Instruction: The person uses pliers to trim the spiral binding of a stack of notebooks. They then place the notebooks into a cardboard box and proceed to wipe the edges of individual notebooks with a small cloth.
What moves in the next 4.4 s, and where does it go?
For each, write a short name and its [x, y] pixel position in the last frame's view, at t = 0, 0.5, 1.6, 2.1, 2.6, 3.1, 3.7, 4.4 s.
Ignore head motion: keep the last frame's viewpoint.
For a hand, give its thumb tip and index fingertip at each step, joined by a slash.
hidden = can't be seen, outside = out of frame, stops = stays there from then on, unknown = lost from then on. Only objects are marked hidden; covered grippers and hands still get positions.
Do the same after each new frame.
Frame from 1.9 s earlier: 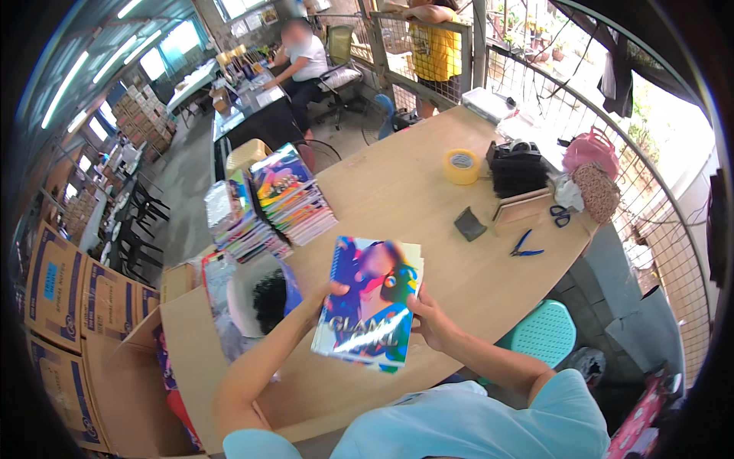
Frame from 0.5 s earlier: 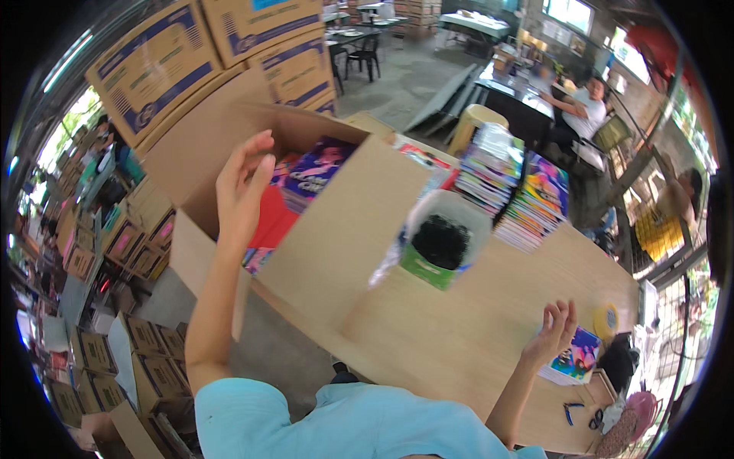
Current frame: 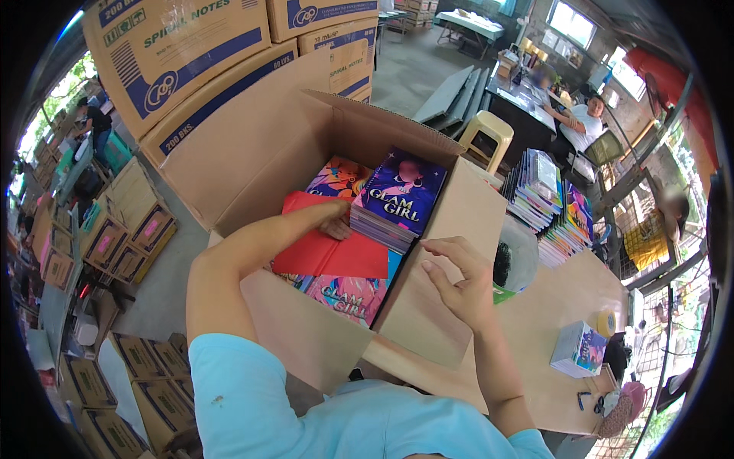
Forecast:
stack of notebooks with multicoloured cover: [578, 350] [578, 350] [578, 350] [578, 350] [578, 350] [578, 350] [570, 345] [560, 338]
stack of purple Glam Girl notebooks: [398, 200] [398, 199] [409, 195] [338, 181] [550, 290] [640, 351] [622, 348] [607, 342]
left hand: [354, 206]/[353, 225] [366, 206]/[366, 220] [373, 183]/[381, 193] [237, 173]/[271, 167] [346, 231]/[376, 216] [607, 325]/[599, 324] [598, 327]/[601, 314] [563, 333]/[559, 334]
right hand: [426, 265]/[428, 245] [426, 272]/[425, 258] [453, 266]/[459, 250] [440, 175]/[427, 181] [571, 272]/[493, 241] [612, 362]/[608, 359] [589, 384]/[575, 385] [591, 374]/[581, 364]

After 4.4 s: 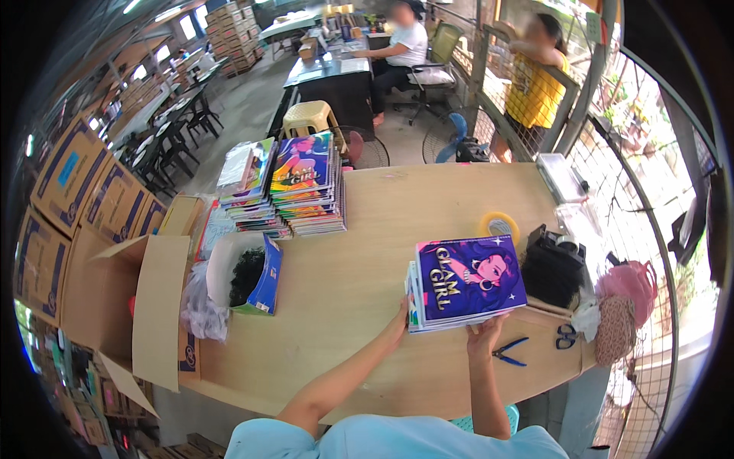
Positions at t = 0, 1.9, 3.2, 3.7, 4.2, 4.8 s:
stack of notebooks with multicoloured cover: [413, 301] [451, 302] stops
left hand: [403, 297]/[416, 294] [448, 371]/[441, 359] [434, 444]/[438, 429] outside/[535, 440] [529, 446]/[533, 418] [562, 434]/[567, 403]
right hand: [509, 315]/[492, 303] [514, 318]/[529, 304] [544, 364]/[557, 347] unknown

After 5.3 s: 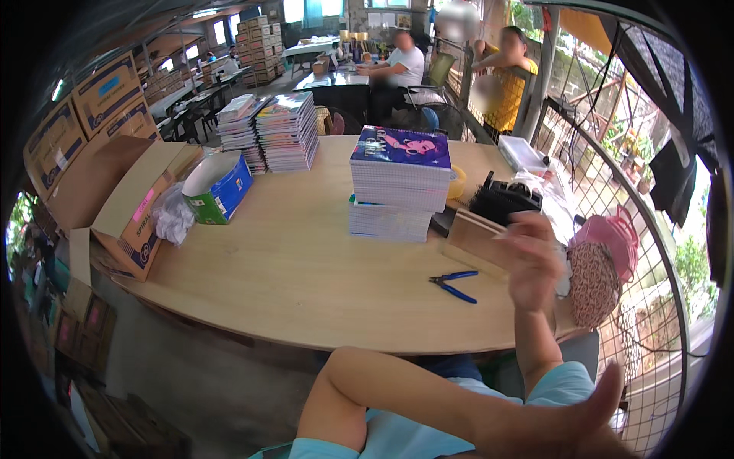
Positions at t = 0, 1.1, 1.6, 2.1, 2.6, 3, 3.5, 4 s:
wooden slotted holder: [478, 243] [478, 243] [478, 243] [478, 243] [478, 243] [473, 252] [416, 261] [416, 261]
blue-handled pliers: [452, 283] [452, 283] [452, 283] [452, 283] [452, 283] [459, 307] [477, 277] [505, 270]
left hand: [545, 446]/[576, 426] [324, 184]/[341, 183] [355, 212]/[350, 207] [340, 214]/[344, 207] [388, 250]/[370, 240] [457, 326]/[460, 317] [463, 311]/[477, 303] [371, 270]/[342, 246]
right hand: [531, 290]/[511, 245] [431, 193]/[435, 187] [442, 210]/[436, 204] [433, 221]/[431, 214] [466, 252]/[484, 218] [484, 254]/[485, 231] [486, 283]/[459, 260] [503, 287]/[491, 268]

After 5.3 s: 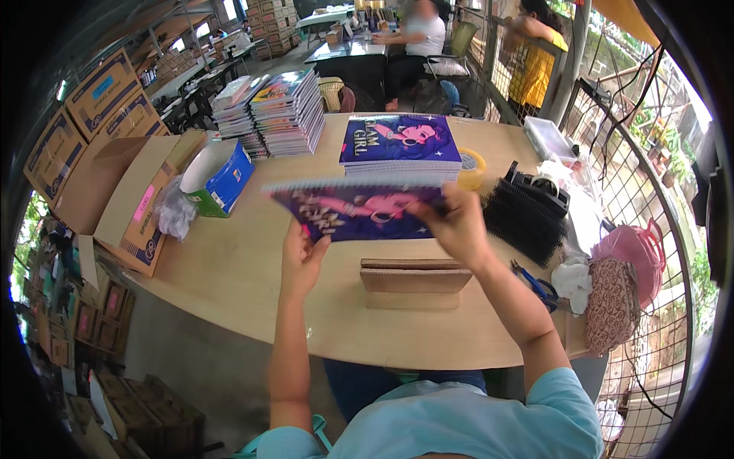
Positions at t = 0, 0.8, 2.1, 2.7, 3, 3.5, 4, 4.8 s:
single purple Glam Girl notebook: [361, 209] [413, 261] [410, 274] [421, 282] [419, 274] [419, 274] [419, 274] [408, 276]
wooden slotted holder: [413, 282] [420, 282] [414, 293] [423, 295] [448, 287] stops
blue-handled scissors: [548, 295] [548, 295] [396, 90] [388, 135] stops
black spiral binding coil: hidden hidden hidden hidden [496, 217] [509, 208] [475, 292] [507, 277]
left hand: [328, 234]/[313, 209] [376, 283]/[359, 255] [379, 292]/[360, 255] [388, 293]/[373, 258] [386, 301]/[338, 260] [460, 290]/[464, 251] [325, 276]/[349, 242] [461, 274]/[461, 269]
right hand: [408, 205]/[409, 186] [490, 287]/[504, 255] [402, 146]/[392, 101] [507, 253]/[510, 247] [516, 239]/[517, 233] [519, 228]/[514, 208] [486, 260]/[463, 260] [481, 271]/[476, 264]

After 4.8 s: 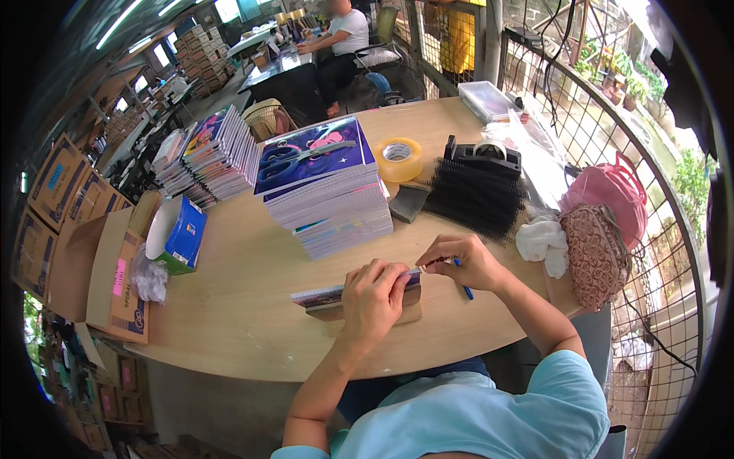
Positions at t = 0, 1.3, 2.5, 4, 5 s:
single purple Glam Girl notebook: [356, 291] [349, 299] [356, 293] [373, 291] [397, 286]
black spiral binding coil: [459, 266] [448, 282] [462, 285] [434, 279] [424, 276]
small dark grey pad: [408, 202] [408, 202] [479, 245] [408, 253] [396, 250]
left hand: [407, 277]/[405, 272] [428, 286]/[416, 282] [422, 295]/[411, 286] [364, 291]/[334, 286] [361, 285]/[338, 276]
right hand: [428, 267]/[422, 261] [406, 186]/[396, 174] [509, 266]/[455, 257] [413, 269]/[399, 265] [396, 261]/[389, 255]

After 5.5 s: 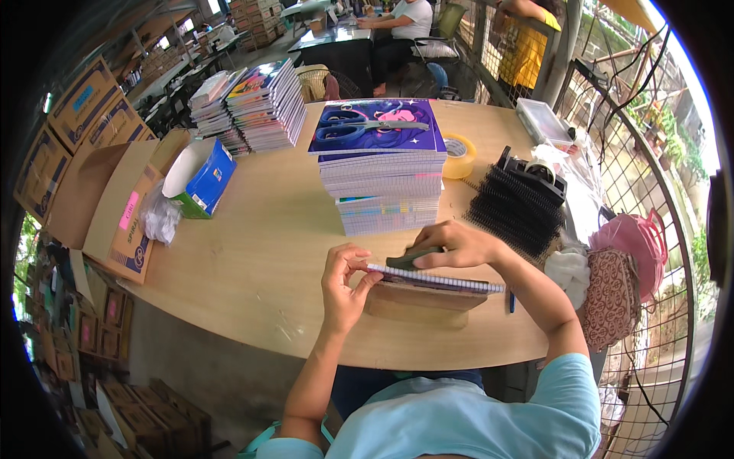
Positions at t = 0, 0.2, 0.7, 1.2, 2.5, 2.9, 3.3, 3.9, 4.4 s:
single purple Glam Girl notebook: [435, 281] [433, 281] [433, 279] [434, 279] [434, 282] [434, 282] [447, 279] [261, 298] [237, 302]
blue-handled pliers: [512, 299] [512, 299] [512, 299] [528, 270] [379, 254] [384, 274] [500, 258] [497, 293] [497, 293]
black spiral binding coil: [447, 280] [444, 280] [443, 276] [445, 274] [446, 280] [445, 280] [453, 267] [235, 288] [228, 293]
left hand: [381, 274]/[366, 254] [381, 274]/[356, 244] [378, 282]/[364, 253] [385, 273]/[375, 266] [391, 273]/[386, 259] [393, 276]/[384, 260] [403, 276]/[417, 253] [229, 302]/[220, 287] [327, 115]/[324, 119]
right hand: [422, 261]/[414, 253] [413, 257]/[405, 252] [449, 251]/[453, 239] [518, 275]/[526, 269] [409, 257]/[398, 250] [418, 269]/[414, 248] [496, 256]/[500, 240] [457, 301]/[462, 263] [388, 135]/[385, 128]

